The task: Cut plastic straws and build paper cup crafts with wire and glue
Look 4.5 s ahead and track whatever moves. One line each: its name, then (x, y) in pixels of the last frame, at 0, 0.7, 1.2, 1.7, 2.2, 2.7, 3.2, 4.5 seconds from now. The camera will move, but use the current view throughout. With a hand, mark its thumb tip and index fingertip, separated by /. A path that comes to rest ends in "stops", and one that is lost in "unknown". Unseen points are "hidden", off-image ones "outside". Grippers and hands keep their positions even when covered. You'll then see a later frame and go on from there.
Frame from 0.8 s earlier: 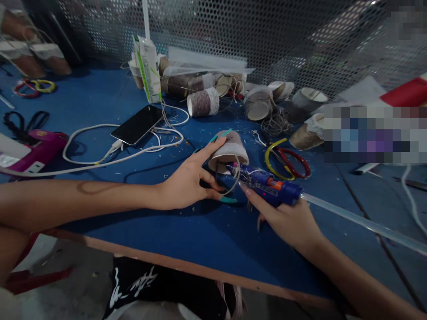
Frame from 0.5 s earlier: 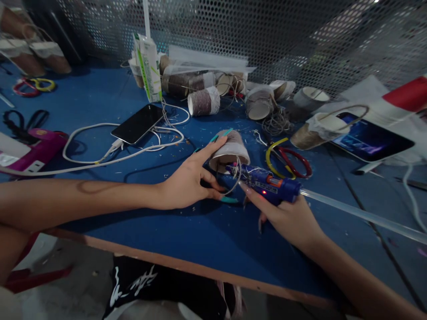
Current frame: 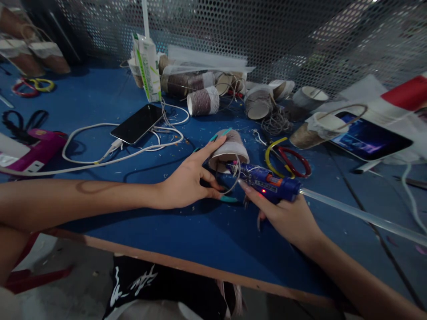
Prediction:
blue hot glue gun: (269, 183) (270, 183) (276, 186) (278, 186) (289, 186) (284, 186) (275, 184) (278, 183)
left hand: (226, 196)/(223, 195) (225, 196)/(222, 193) (225, 195)/(221, 194) (224, 196)/(225, 193) (222, 191)/(225, 191) (220, 189)/(221, 191) (220, 185)/(222, 187) (221, 184)/(221, 186)
right hand: (245, 186)/(250, 204) (239, 184)/(252, 203) (246, 183)/(250, 198) (250, 193)/(248, 191) (253, 190)/(261, 205) (253, 190)/(266, 209) (248, 189)/(256, 202) (249, 189)/(265, 207)

